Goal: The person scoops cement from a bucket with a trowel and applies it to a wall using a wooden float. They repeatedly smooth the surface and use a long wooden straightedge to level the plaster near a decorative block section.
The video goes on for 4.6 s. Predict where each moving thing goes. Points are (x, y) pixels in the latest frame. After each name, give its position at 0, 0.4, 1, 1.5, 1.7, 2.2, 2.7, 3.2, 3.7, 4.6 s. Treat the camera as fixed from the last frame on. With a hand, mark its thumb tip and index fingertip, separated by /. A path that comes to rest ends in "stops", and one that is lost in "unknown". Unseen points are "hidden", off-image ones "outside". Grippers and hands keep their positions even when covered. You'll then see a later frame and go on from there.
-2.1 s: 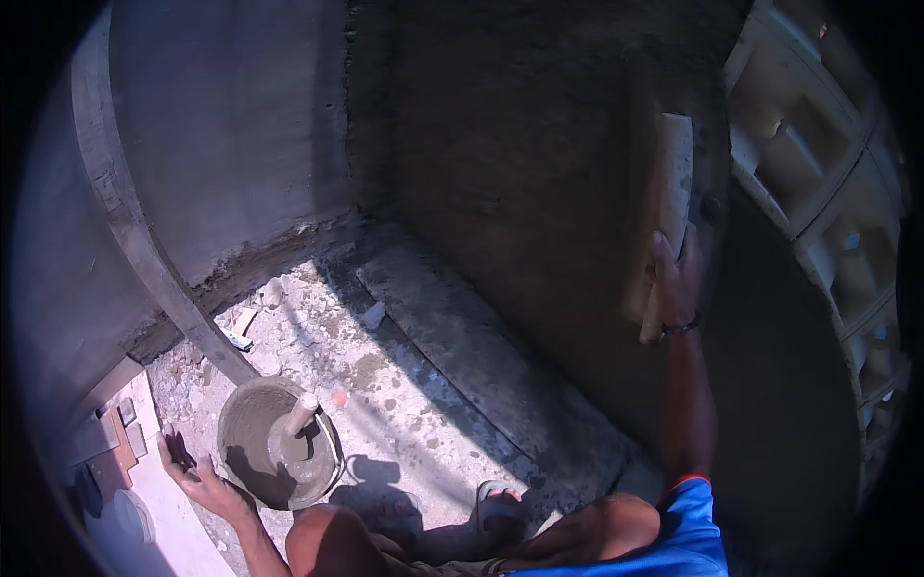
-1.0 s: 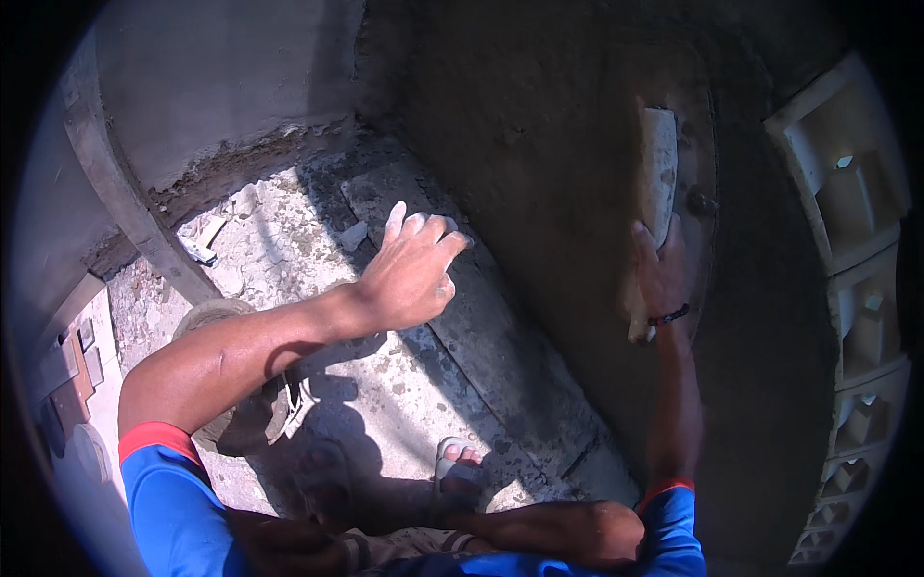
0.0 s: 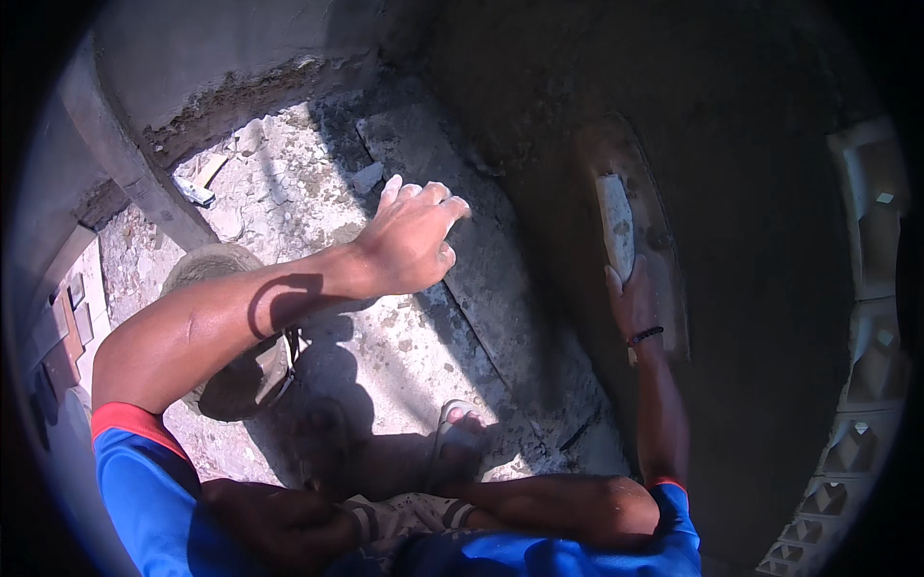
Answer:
wooden plastering float: (635, 242) (703, 244) (623, 305) (586, 253) (605, 310) (629, 258) (611, 325) (683, 124) (588, 131) (613, 143)
left hand: (436, 245)/(453, 208) (381, 244)/(403, 204) (382, 244)/(399, 206) (381, 239)/(397, 204) (369, 245)/(383, 212) (371, 240)/(387, 206) (371, 254)/(384, 220) (385, 245)/(399, 211) (404, 248)/(414, 221) (396, 238)/(407, 211)
right hand: (610, 269)/(634, 262) (671, 268)/(679, 265) (610, 328)/(631, 323) (568, 278)/(590, 271) (582, 331)/(604, 325) (600, 286)/(622, 280) (591, 352)/(614, 340) (655, 133)/(661, 135) (560, 154)/(584, 152) (577, 157)/(595, 154)

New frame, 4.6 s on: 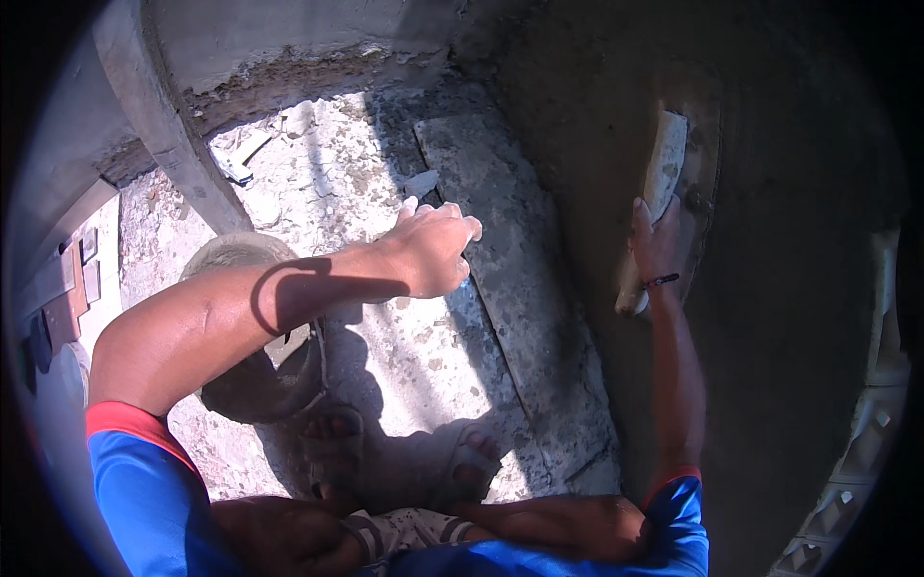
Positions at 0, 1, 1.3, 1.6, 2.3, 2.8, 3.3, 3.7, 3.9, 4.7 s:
wooden plastering float: (674, 195) (662, 352) (670, 226) (614, 286) (675, 253) (726, 331) (684, 80) (598, 182) (622, 249) (652, 25)
left hand: (451, 261)/(464, 233) (417, 272)/(429, 240) (452, 272)/(466, 242) (450, 282)/(465, 256) (437, 286)/(453, 260) (418, 277)/(429, 249) (448, 276)/(459, 250) (473, 272)/(479, 245) (460, 270)/(469, 242) (457, 241)/(464, 215)
right hand: (638, 203)/(654, 202) (639, 368)/(661, 357) (632, 245)/(653, 243) (583, 293)/(599, 286) (640, 272)/(659, 269) (698, 351)/(713, 340) (647, 73)/(669, 84) (572, 194)/(594, 194) (598, 263)/(621, 259) (617, 16)/(643, 32)

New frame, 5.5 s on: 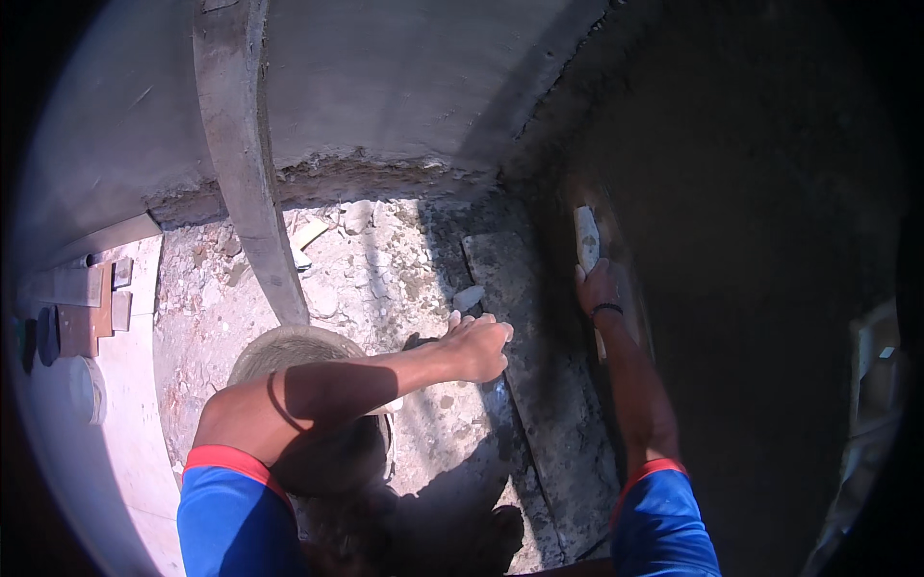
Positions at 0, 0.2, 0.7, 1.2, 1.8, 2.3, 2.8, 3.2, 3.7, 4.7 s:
wooden plastering float: (605, 267) (607, 304) (662, 277) (589, 257) (623, 334) (587, 257) (578, 261) (597, 283) (617, 279) (632, 330)
left hand: (495, 359)/(501, 336) (492, 363)/(498, 337) (477, 361)/(484, 340) (470, 366)/(474, 346) (460, 366)/(466, 352) (470, 364)/(475, 346) (481, 357)/(486, 347) (464, 366)/(470, 340) (463, 365)/(471, 340) (461, 376)/(470, 353)
right hand: (579, 269)/(599, 267) (585, 314)/(604, 311) (640, 276)/(659, 276) (559, 261)/(578, 260) (603, 339)/(624, 335) (564, 264)/(582, 264) (554, 268)/(573, 262) (568, 295)/(586, 288) (592, 281)/(611, 280) (608, 343)/(628, 338)

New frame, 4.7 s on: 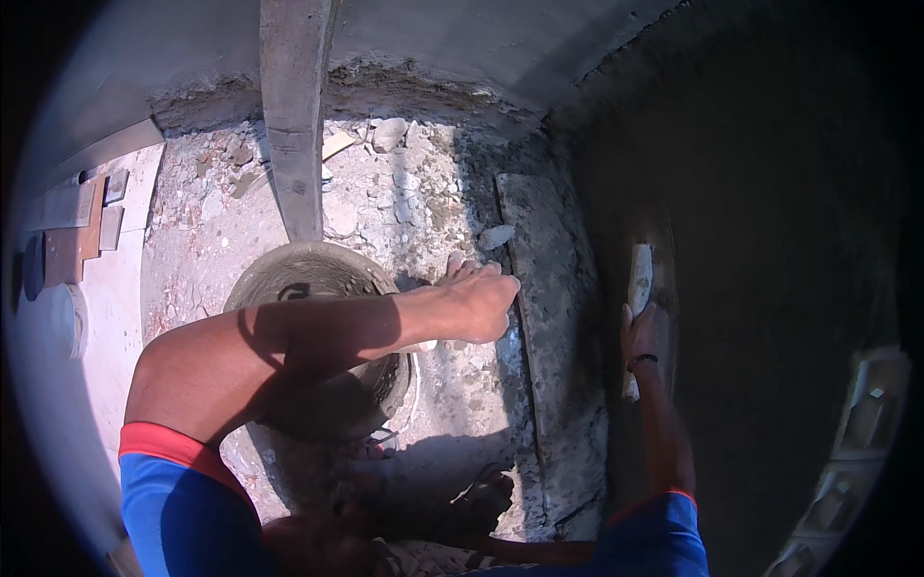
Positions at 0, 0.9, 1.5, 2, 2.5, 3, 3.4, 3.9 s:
wooden plastering float: (650, 303) (658, 209) (765, 170) (797, 173) (709, 198) (749, 201) (800, 228) (760, 316)
left hand: (491, 320)/(500, 296) (502, 321)/(511, 293) (527, 322)/(534, 300) (535, 317)/(544, 291) (518, 319)/(525, 295) (511, 328)/(517, 299) (551, 345)/(558, 321) (554, 338)/(565, 316)
right hand: (625, 311)/(644, 310) (628, 200)/(646, 205) (740, 144)/(757, 154) (783, 146)/(796, 165) (670, 185)/(689, 184) (713, 179)/(729, 187) (789, 214)/(798, 225) (739, 319)/(756, 317)

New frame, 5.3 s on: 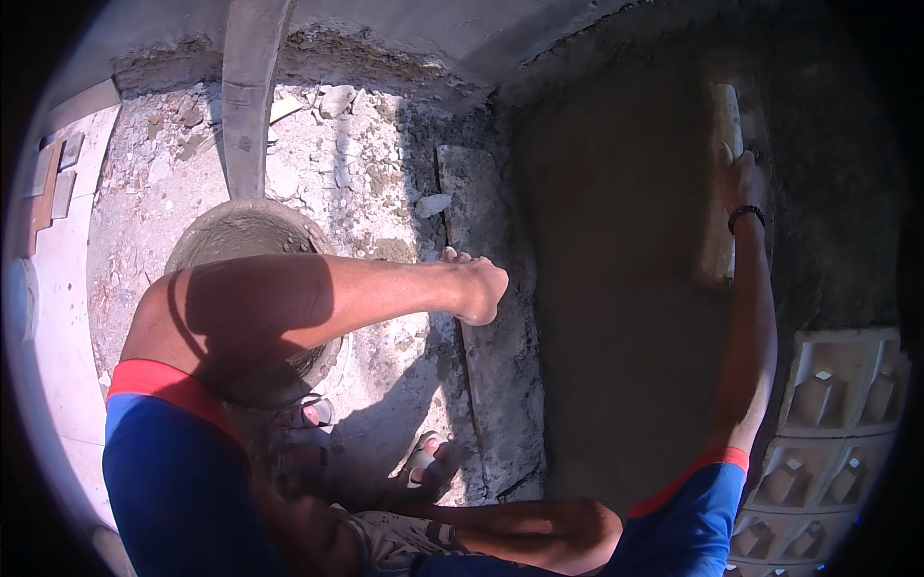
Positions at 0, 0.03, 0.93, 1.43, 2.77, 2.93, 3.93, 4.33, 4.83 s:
wooden plastering float: (732, 166) (721, 174) (656, 309) (561, 324) (579, 393) (596, 372) (502, 426) stops
metal trowel with wooden handle: hidden hidden hidden (298, 287) (298, 287) (298, 287) (298, 287) (328, 277) (518, 341)
cement bucket: (253, 303) (253, 303) (253, 303) (253, 303) (253, 303) (253, 303) (253, 303) (275, 292) (281, 284)
left hand: (468, 305)/(477, 303) (471, 308)/(479, 306) (466, 340)/(472, 326) (435, 351)/(443, 334) (437, 289)/(430, 290) (437, 297)/(429, 299) (138, 286)/(116, 259) (222, 347)/(187, 303) (210, 320)/(179, 277)
right hand: (717, 147)/(733, 163) (709, 152)/(725, 169) (631, 312)/(642, 314) (537, 327)/(550, 325) (562, 422)/(580, 410) (578, 400)/(592, 389) (492, 388)/(492, 357) (296, 314)/(297, 298) (518, 372)/(523, 361)

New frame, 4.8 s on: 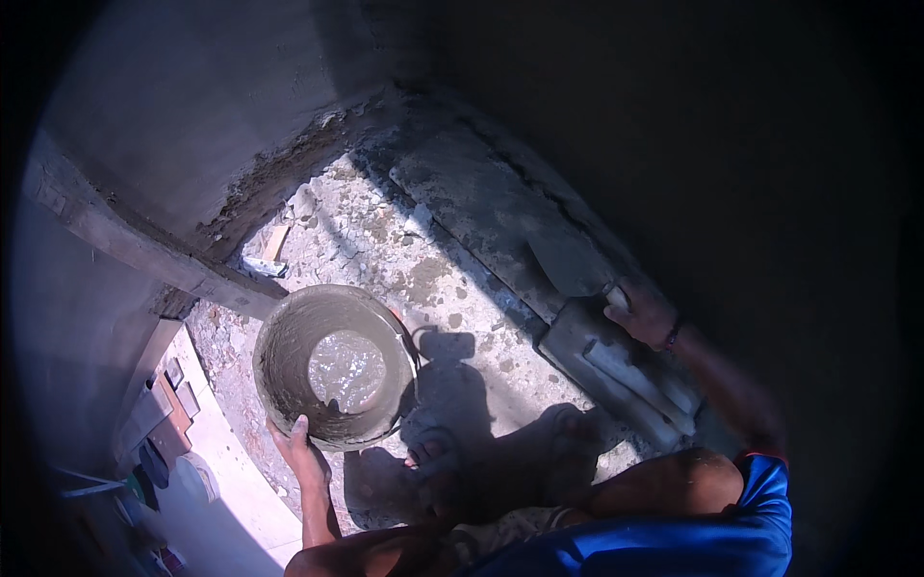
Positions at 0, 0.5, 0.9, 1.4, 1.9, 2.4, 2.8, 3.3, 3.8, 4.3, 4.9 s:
metal trowel with wooden handle: (589, 277) (599, 259) (570, 233) (559, 222) (572, 223) (436, 318) (427, 349) (546, 200) (532, 186) (521, 186) (477, 260)
cement bucket: (336, 368) (336, 370) (334, 367) (336, 367) (345, 360) (350, 351) (335, 367) stops
left hand: (302, 420)/(274, 404) (304, 425)/(275, 410) (298, 421)/(268, 410) (301, 422)/(268, 406) (309, 413)/(271, 393) (294, 387)/(274, 377) (279, 410)/(271, 400) (281, 410)/(266, 405) (284, 413)/(268, 412) (283, 409)/(269, 408) (294, 417)/(273, 413)
right hand: (604, 312)/(610, 295) (618, 278)/(623, 274) (582, 248)/(592, 247) (574, 237)/(583, 232) (586, 245)/(591, 229) (493, 349)/(484, 320) (468, 336)/(461, 340) (561, 208)/(564, 216) (548, 197)/(552, 192) (555, 216)/(555, 189) (525, 290)/(512, 255)

